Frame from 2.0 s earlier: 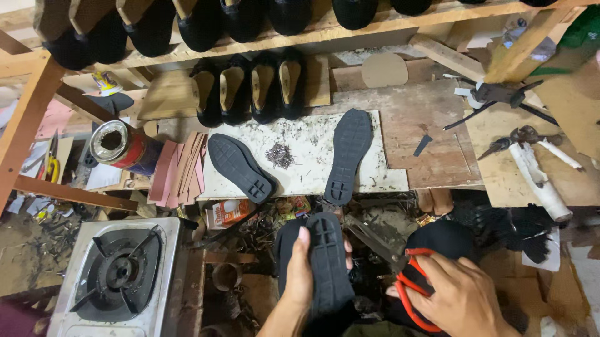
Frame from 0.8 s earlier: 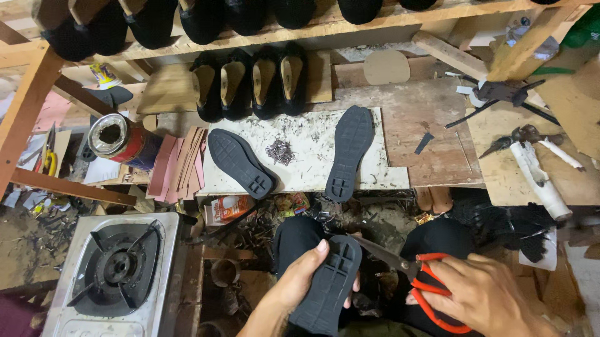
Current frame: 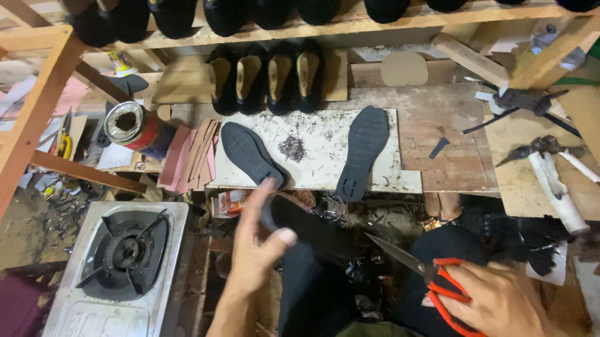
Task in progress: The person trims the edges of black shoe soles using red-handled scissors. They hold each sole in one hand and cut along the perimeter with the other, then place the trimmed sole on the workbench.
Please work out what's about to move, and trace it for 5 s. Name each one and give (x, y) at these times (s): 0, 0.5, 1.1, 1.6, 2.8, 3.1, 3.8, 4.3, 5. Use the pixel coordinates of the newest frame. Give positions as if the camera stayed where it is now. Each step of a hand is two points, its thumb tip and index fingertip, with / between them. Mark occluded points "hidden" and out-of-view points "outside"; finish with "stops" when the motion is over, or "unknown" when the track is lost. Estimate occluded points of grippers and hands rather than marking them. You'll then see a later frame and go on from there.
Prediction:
red-handled scissors: (427, 273) (430, 290) (430, 273) (456, 275) (424, 284) (428, 291) (437, 264) (547, 260) (420, 269)
black shoe sole: (309, 227) (254, 152) (279, 152) stops
black shoe sole: (363, 153) (363, 153) (363, 153) (432, 145) (419, 259) (420, 276) (438, 295) (436, 252) (388, 248)
left hand: (287, 234)/(270, 188) (284, 181)/(269, 172) (344, 173)/(331, 157) (370, 179)/(374, 166) (373, 245)/(372, 234) (375, 251)/(374, 236) (411, 284)/(413, 255) (353, 242)/(346, 231) (366, 246)/(361, 219)
right hand: (443, 308)/(444, 274) (437, 318)/(441, 282) (434, 299)/(437, 262) (450, 302)/(459, 294) (421, 317)/(429, 283) (424, 321)/(433, 293) (425, 297)/(433, 280) (493, 273)/(488, 267) (416, 302)/(427, 264)

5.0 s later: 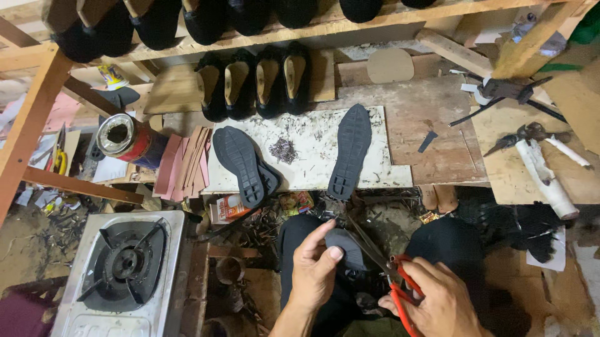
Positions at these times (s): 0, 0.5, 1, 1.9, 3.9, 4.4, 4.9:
red-handled scissors: (390, 271) (404, 264) (401, 258) (411, 258) hidden hidden (389, 266)
black shoe sole: (347, 253) (326, 276) (280, 196) (243, 144) (251, 147) stops
black shoe sole: (351, 151) (351, 151) (351, 151) (351, 151) (322, 184) (335, 205) (330, 206)
left hand: (338, 252)/(334, 225) (293, 216)/(313, 204) (256, 183)/(251, 180) (257, 173)/(247, 162) (327, 207)/(318, 183) (328, 214)/(329, 195) (340, 231)/(334, 203)
right hand: (388, 305)/(397, 266) (398, 293)/(407, 280) (398, 283)/(403, 273) (400, 274)/(407, 267) unknown

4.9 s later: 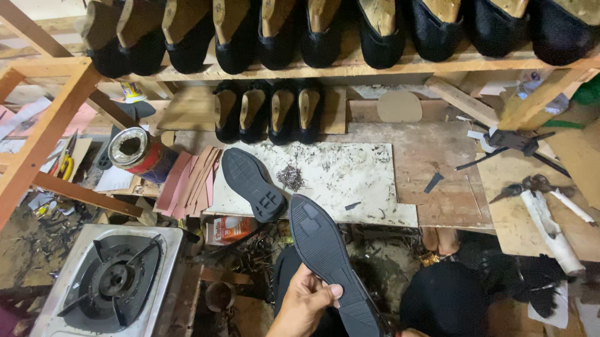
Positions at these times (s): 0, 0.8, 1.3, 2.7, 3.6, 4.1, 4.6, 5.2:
red-handled scissors: (387, 328) outside outside outside (404, 306) (416, 306) (420, 313) (431, 315)
black shoe sole: (330, 263) (328, 284) (342, 292) (350, 310) (364, 293) (360, 291) (357, 289) (365, 285)
left hand: (338, 289)/(334, 256) (338, 296)/(337, 280) (349, 306)/(347, 288) (337, 306)/(341, 295) (349, 278)/(355, 265) (346, 277)/(352, 270) (348, 278)/(353, 274) (352, 278)/(356, 276)
right hand: (383, 325)/(371, 324) outside outside outside/(401, 336) outside/(409, 310) outside/(422, 314) outside/(429, 321) outside/(445, 325)

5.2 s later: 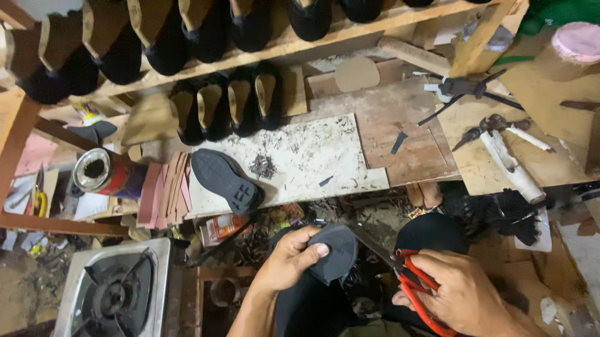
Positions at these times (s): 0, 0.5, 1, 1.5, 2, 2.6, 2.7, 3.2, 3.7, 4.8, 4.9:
red-handled scissors: (396, 264) (418, 279) (410, 215) (403, 239) (391, 274) (388, 274) (384, 274) (384, 278) (384, 264) (381, 281) (381, 282)
black shoe sole: (334, 251) (326, 256) (376, 254) (334, 235) (313, 232) (309, 237) (312, 239) (317, 244) (336, 247) (313, 244) (313, 244)
left hand: (325, 247)/(329, 245) (322, 255)/(328, 249) (362, 272)/(364, 255) (339, 249)/(343, 231) (315, 243)/(313, 224) (314, 250)/(312, 232) (320, 253)/(319, 234) (322, 259)/(323, 244) (342, 271)/(343, 250) (313, 244)/(303, 222) (313, 244)/(303, 222)
right hand: (398, 300)/(408, 270) (427, 313)/(431, 286) (396, 256)/(403, 247) (392, 281)/(398, 266) (390, 310)/(394, 267) (388, 306)/(391, 270) (386, 305)/(386, 266) (388, 311)/(391, 278) (381, 295)/(392, 283) (376, 310)/(382, 272) (378, 312)/(383, 275)

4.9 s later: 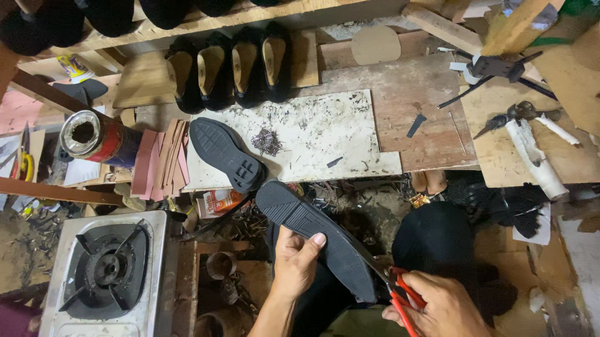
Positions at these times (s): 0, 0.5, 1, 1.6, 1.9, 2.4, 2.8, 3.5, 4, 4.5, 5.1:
red-handled scissors: (389, 281) (387, 279) (389, 279) (379, 279) (378, 281) (373, 280) (373, 278) (374, 262) (378, 268) (401, 279) (393, 278)
black shoe sole: (321, 238) (316, 239) (318, 238) (334, 254) (332, 247) (332, 262) (336, 267) (331, 243) (332, 253) (325, 254) (327, 260)
left hand: (320, 238)/(311, 213) (317, 238)/(306, 212) (315, 242)/(309, 218) (332, 247)/(330, 229) (322, 241)/(327, 225) (329, 247)/(328, 227) (334, 256)/(333, 235) (322, 245)/(322, 219) (325, 259)/(328, 229) (317, 262)/(326, 233) (320, 272)/(335, 244)
right hand: (384, 312)/(391, 273) (384, 312)/(390, 275) (388, 310)/(394, 285) (377, 310)/(383, 282) (377, 310)/(383, 293) (373, 307)/(373, 278) (374, 304)/(376, 287) (366, 297)/(376, 256) (376, 303)/(384, 265) (406, 319)/(411, 282) (393, 314)/(404, 276)

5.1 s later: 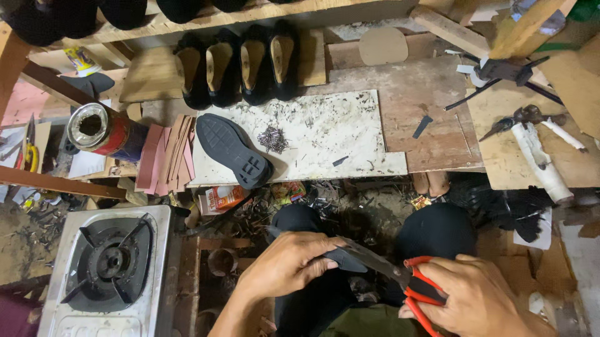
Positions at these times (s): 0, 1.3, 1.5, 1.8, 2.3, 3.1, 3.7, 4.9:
red-handled scissors: (403, 277) (390, 249) (401, 250) (403, 261) (400, 278) (426, 178) (435, 159) (439, 168)
black shoe sole: (339, 257) (331, 263) (285, 231) (191, 138) (213, 156) (233, 152) (242, 170) (353, 157)
left hand: (333, 269)/(347, 241) (311, 224)/(352, 241) (279, 235)/(259, 192) (235, 173)/(194, 171) (253, 166)/(241, 158) (239, 146)/(222, 148) (245, 164)/(215, 153) (357, 146)/(357, 137)
right hand: (404, 313)/(415, 275) (390, 274)/(403, 244) (400, 272)/(412, 245) (403, 283)/(411, 257) (404, 301)/(403, 267) (428, 200)/(442, 186) (436, 177)/(449, 162) (439, 189)/(455, 177)

